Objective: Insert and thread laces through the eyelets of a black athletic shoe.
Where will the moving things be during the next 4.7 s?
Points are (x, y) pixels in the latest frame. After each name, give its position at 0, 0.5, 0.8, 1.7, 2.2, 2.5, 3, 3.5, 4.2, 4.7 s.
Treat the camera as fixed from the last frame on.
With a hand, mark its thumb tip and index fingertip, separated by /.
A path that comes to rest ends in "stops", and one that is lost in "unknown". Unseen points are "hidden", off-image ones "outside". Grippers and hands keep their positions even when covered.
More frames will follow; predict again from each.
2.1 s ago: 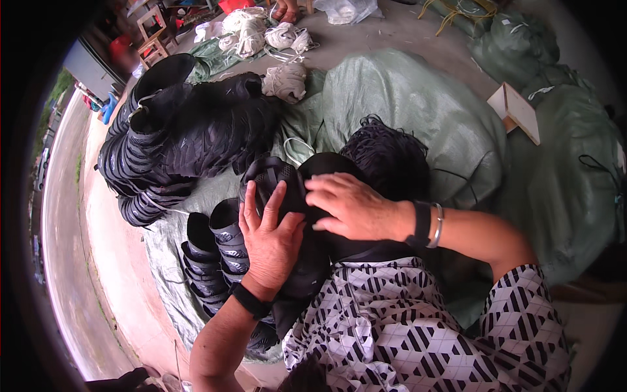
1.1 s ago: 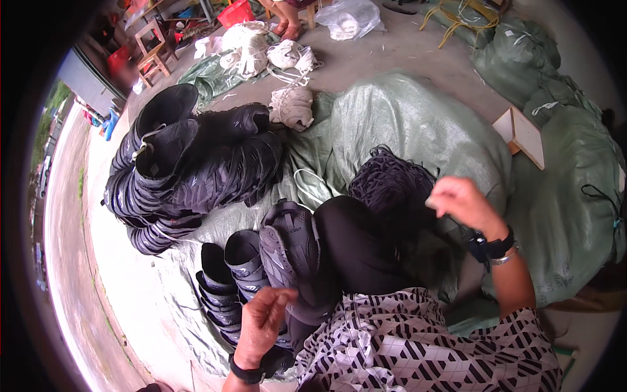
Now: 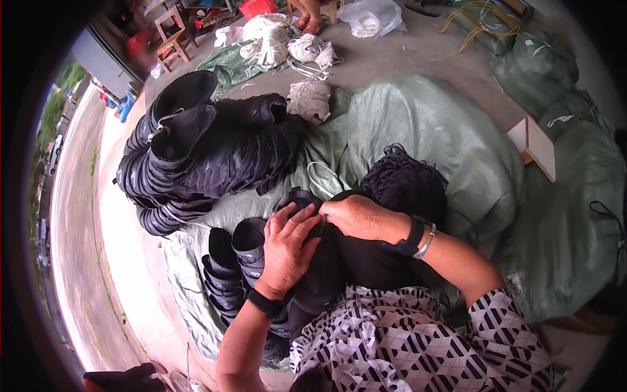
black shoelace: (326, 220) (326, 231) (326, 230) (327, 252) (330, 253) (328, 254) (326, 255) stops
left hand: (314, 242)/(315, 221) (319, 255)/(321, 245) (318, 257)/(319, 247) (306, 263)/(293, 267) (311, 268)/(297, 273) (308, 265)/(294, 272) (309, 263)/(295, 271) (308, 264)/(295, 271) (311, 274)/(298, 270) (311, 274)/(298, 269)
right hand: (328, 217)/(325, 213) (332, 230)/(332, 229) (329, 226)/(328, 227) (329, 259)/(329, 257) (334, 255)/(329, 256) (330, 256)/(330, 251) (328, 255)/(331, 252) (322, 258)/(325, 258) (326, 256)/(331, 253) (325, 256)/(326, 253)

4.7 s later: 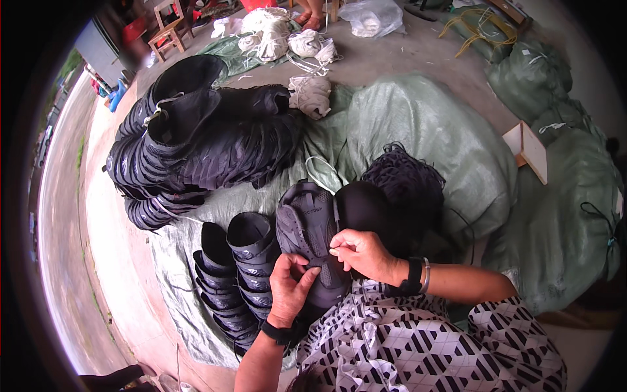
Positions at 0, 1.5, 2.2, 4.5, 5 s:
black athletic shoe upper: (312, 240) (311, 236) (310, 242) (316, 235) (312, 227)
black shoelace: (330, 251) (345, 259) (346, 253) (336, 239) (337, 246)
left hand: (318, 270)/(304, 265) (312, 268)/(315, 265) (313, 273)/(301, 278) (324, 234)/(322, 235) (329, 235)/(325, 240)
right hand: (333, 251)/(334, 248) (362, 268)/(356, 254) (369, 261)/(379, 269) (344, 243)/(343, 236) (343, 248)/(342, 249)

